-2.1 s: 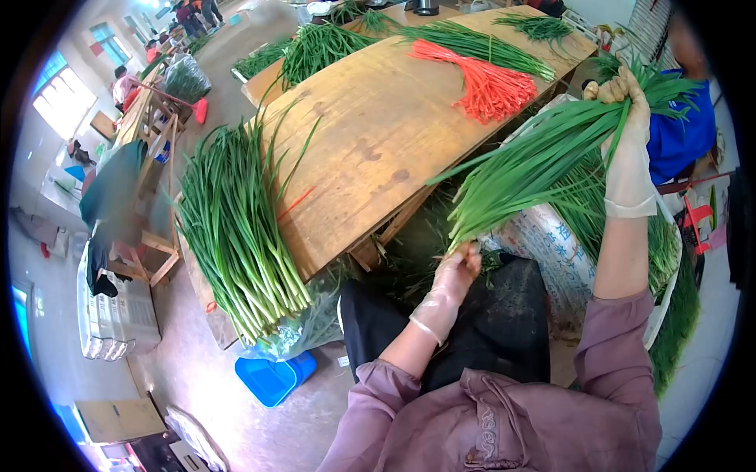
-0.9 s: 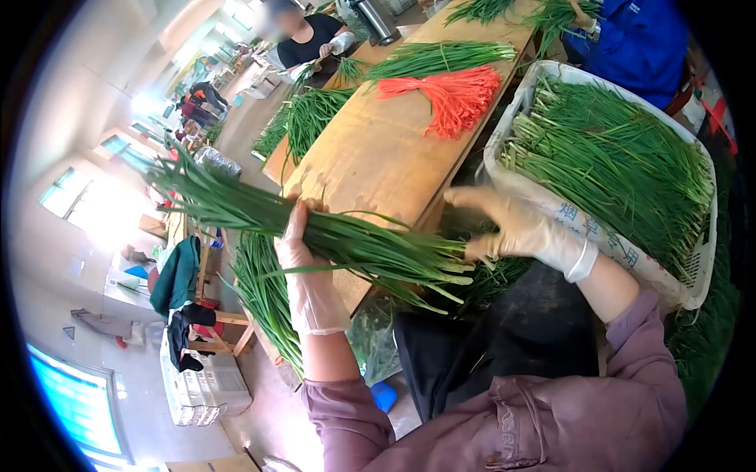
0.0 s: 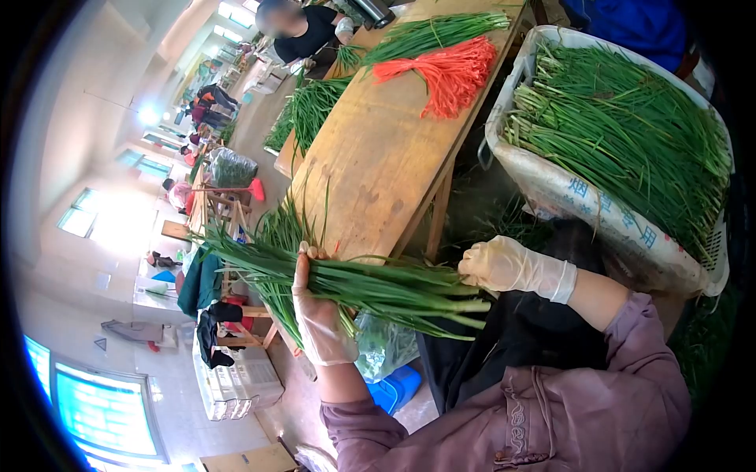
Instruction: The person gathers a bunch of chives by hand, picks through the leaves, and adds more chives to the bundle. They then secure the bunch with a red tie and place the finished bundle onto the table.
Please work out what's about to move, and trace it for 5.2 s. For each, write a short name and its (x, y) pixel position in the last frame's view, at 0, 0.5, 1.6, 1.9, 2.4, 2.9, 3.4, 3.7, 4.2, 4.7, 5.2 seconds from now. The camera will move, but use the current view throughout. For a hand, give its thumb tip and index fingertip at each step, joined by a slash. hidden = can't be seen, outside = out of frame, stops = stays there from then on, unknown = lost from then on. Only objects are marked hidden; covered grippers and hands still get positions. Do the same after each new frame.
bunch of green chives: (345, 281) (354, 304) (352, 313) (357, 316) (364, 313) (338, 333) (328, 270) (380, 193) (380, 192) (380, 192) (368, 155)
left hand: (302, 257)/(304, 253) (287, 291)/(293, 286) (267, 318)/(277, 321) (280, 314)/(292, 319) (288, 310)/(299, 316) (256, 343)/(267, 349) (225, 237)/(227, 221) (306, 206)/(305, 209) (475, 282)/(488, 278) (439, 309)/(447, 306) (327, 396)/(346, 382)
right hand: (468, 280)/(471, 267) (492, 268)/(486, 226) (440, 262)/(423, 246) (459, 275)/(453, 255) (471, 269)/(485, 264) (524, 205)/(526, 212) (536, 220)/(539, 228) (541, 225)/(542, 234) (492, 297)/(492, 301) (451, 271)/(465, 252) (427, 167)/(413, 147)

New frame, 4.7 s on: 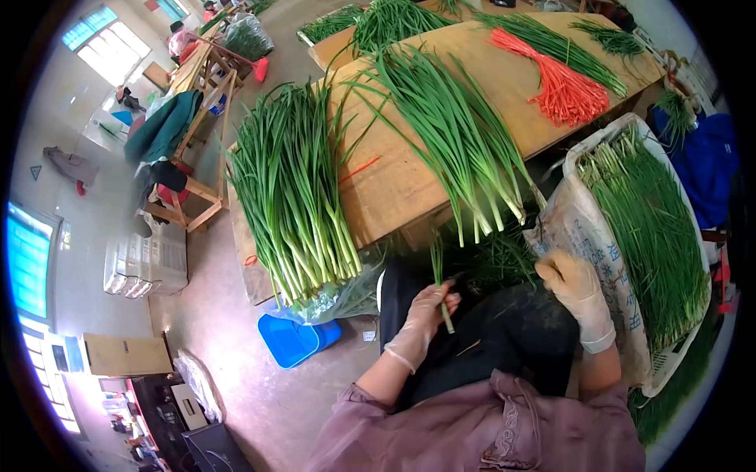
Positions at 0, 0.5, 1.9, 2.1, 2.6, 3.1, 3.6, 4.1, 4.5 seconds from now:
bunch of green chives: (449, 132) (459, 97) (461, 123) (446, 126) (452, 118) (450, 131) (440, 130) (437, 136) (436, 124)
left hand: (439, 286)/(445, 286) (397, 382)/(434, 364) (467, 195)/(463, 199) (449, 184)/(447, 185) (460, 195)/(459, 196) (478, 207)/(472, 205) (463, 194)/(455, 190) (471, 206)/(482, 203) (463, 191)/(470, 197)
right hand: (525, 262)/(538, 250) (526, 151)/(526, 126) (497, 223)/(510, 235) (516, 272)/(524, 273) (497, 216)/(493, 227) (481, 220)/(484, 239) (514, 249)/(520, 246) (491, 238)/(487, 246) (484, 159)/(494, 155)

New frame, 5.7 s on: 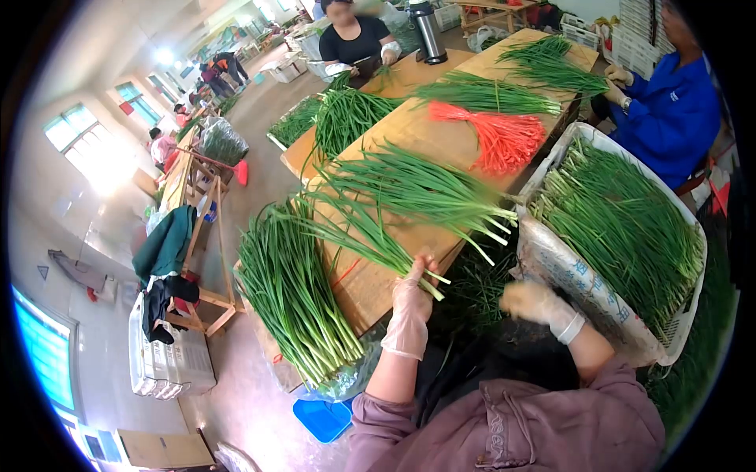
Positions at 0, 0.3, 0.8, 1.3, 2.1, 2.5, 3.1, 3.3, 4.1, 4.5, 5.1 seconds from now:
bunch of green chives: (390, 215) (398, 211) (398, 230) (395, 231) (397, 228) (389, 228) (411, 228) (403, 229) (404, 232) (402, 235) (395, 227)
left hand: (424, 255)/(425, 251) (431, 256)/(445, 254) (434, 269)/(444, 266) (432, 267)/(437, 258) (428, 254)/(429, 252) (420, 254)/(425, 250) (446, 259)/(447, 258) (437, 257)/(437, 256) (446, 272)/(446, 264) (448, 273)/(445, 265) (451, 262)/(446, 259)
right hand: (503, 279)/(510, 273) (500, 205)/(507, 201) (474, 306)/(469, 285) (464, 292)/(482, 296) (472, 300)/(487, 297) (510, 263)/(516, 257) (463, 273)/(464, 287) (466, 270)/(478, 274) (459, 300)/(477, 296) (459, 288)/(469, 289) (481, 254)/(481, 263)

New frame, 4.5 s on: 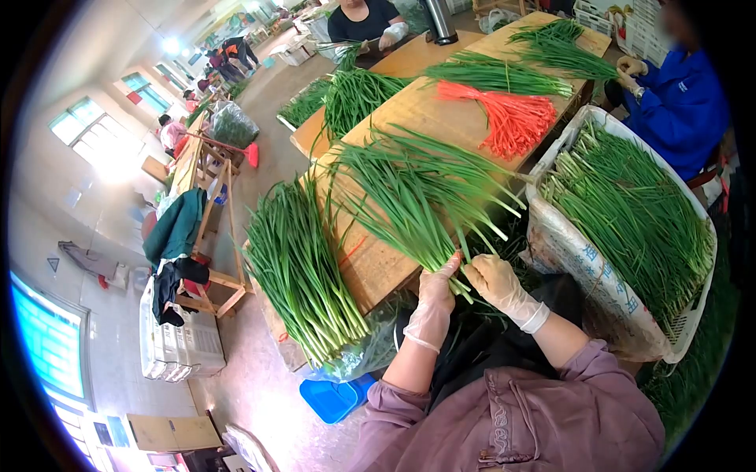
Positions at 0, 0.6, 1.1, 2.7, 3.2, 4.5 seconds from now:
bunch of green chives: (410, 212) (404, 205) (409, 211) (416, 203) (423, 206) (411, 189)
left hand: (456, 253)/(453, 245) (459, 242)/(455, 239) (457, 249)/(460, 247) (464, 246)/(461, 242) (474, 254)/(470, 247) (453, 228)/(456, 223)
right hand: (467, 268)/(477, 270) (490, 234)/(490, 244) (477, 246)/(488, 250) (517, 267)/(523, 268) (477, 285)/(484, 273) (503, 208)/(501, 210)

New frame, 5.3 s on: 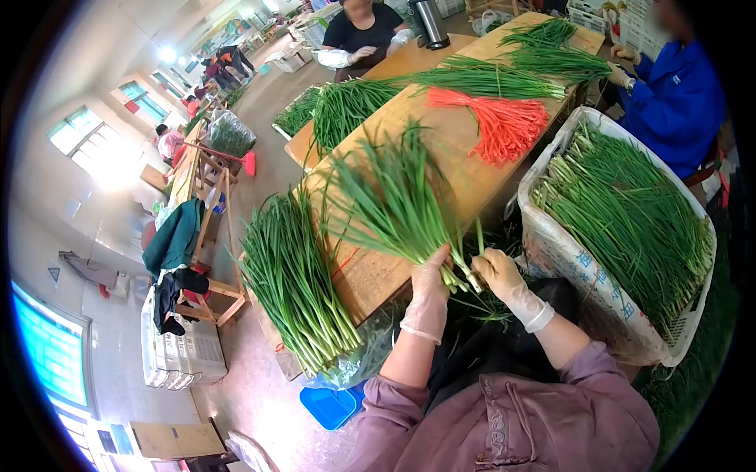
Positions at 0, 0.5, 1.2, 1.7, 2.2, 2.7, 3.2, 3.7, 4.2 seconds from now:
bunch of green chives: (404, 212) (404, 215) (411, 216) (407, 215) (404, 214) (402, 217) (392, 220) (407, 224) (390, 226)
left hand: (441, 242)/(440, 241) (448, 244)/(451, 242) (462, 258)/(457, 252) (450, 258)/(449, 250) (449, 261)/(448, 252) (448, 260)/(447, 253) (442, 254)/(441, 248) (451, 269)/(450, 262) (441, 260)/(441, 254)
right hand: (476, 267)/(484, 273) (479, 257)/(474, 277) (469, 276)/(479, 270) (473, 270)/(483, 272) (467, 259)/(473, 266) (473, 245)/(470, 255) (494, 292)/(504, 287) (460, 280)/(462, 285) (496, 292)/(500, 296)

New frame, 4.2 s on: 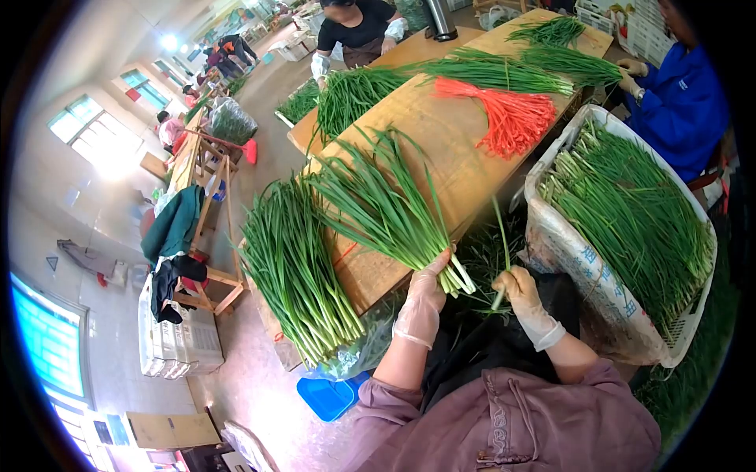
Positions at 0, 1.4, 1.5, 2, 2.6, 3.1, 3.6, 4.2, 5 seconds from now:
bunch of green chives: (396, 212) (404, 215) (403, 215) (407, 213) (418, 214) (422, 213) (409, 211) stops
left hand: (447, 249)/(447, 243) (452, 268)/(456, 260) (450, 266)/(456, 259) (453, 265)/(458, 259) (465, 265)/(464, 256) (467, 257)/(470, 256) (462, 253)/(462, 251) (464, 251)/(466, 249) (466, 260)/(465, 258)
right hand: (502, 283)/(505, 288) (486, 189)/(492, 189) (501, 215)/(504, 212) (462, 271)/(468, 269) (468, 252)/(470, 260) (472, 262)/(474, 270) (495, 242)/(490, 251) (477, 258)/(472, 275) (482, 262)/(482, 268)

